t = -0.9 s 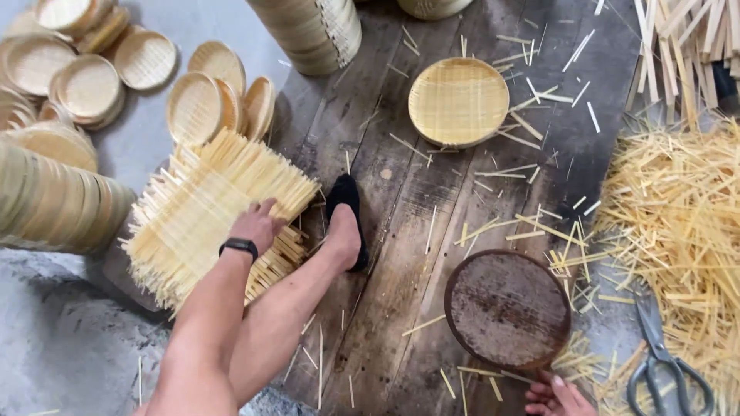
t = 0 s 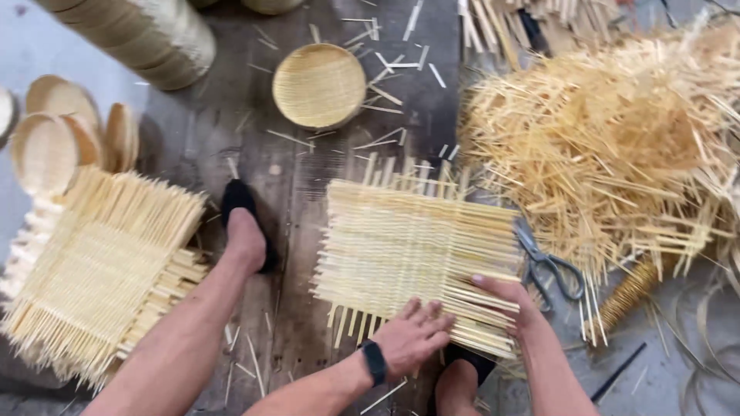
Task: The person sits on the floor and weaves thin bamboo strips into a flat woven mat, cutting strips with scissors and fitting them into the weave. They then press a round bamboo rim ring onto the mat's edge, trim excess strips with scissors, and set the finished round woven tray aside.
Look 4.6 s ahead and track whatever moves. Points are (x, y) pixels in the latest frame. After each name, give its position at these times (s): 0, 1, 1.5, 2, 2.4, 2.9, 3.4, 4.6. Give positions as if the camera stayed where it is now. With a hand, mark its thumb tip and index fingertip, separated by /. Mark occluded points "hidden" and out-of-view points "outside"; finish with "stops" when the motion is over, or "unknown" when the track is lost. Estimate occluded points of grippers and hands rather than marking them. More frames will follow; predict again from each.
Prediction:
square woven bamboo mat: (410, 254) (419, 258) (418, 262) (474, 246) stops
left hand: (427, 348)/(445, 337) (386, 277)/(354, 244) (384, 279)/(354, 238) (407, 303)/(441, 274) (388, 307)/(414, 270) unknown
right hand: (487, 275)/(477, 273) (451, 289)/(465, 268) (450, 290)/(465, 269) (550, 289)/(559, 283) outside outside outside outside

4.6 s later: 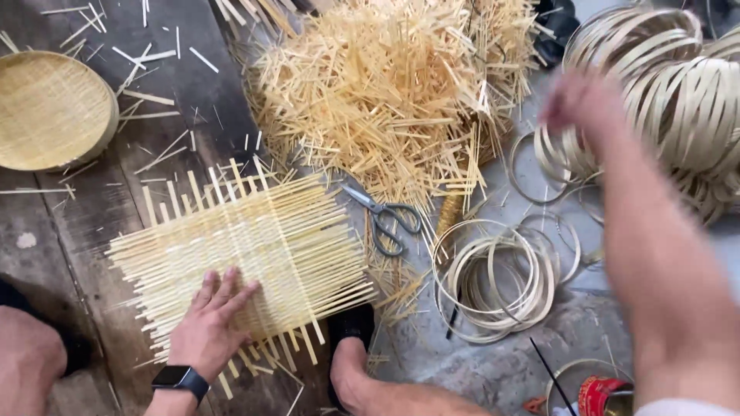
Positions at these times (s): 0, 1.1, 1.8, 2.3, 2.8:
single bamboo rim ring: hidden (295, 341) (340, 353) (298, 304) (287, 298)
left hand: (249, 340)/(260, 281) (221, 271)/(238, 275) (226, 253)/(258, 297) (211, 254)/(218, 276) (205, 251)/(206, 275)
right hand: (562, 83)/(577, 100) (283, 302)/(264, 258) (259, 298)/(245, 289) (326, 221)/(322, 249) (338, 221)/(336, 250)

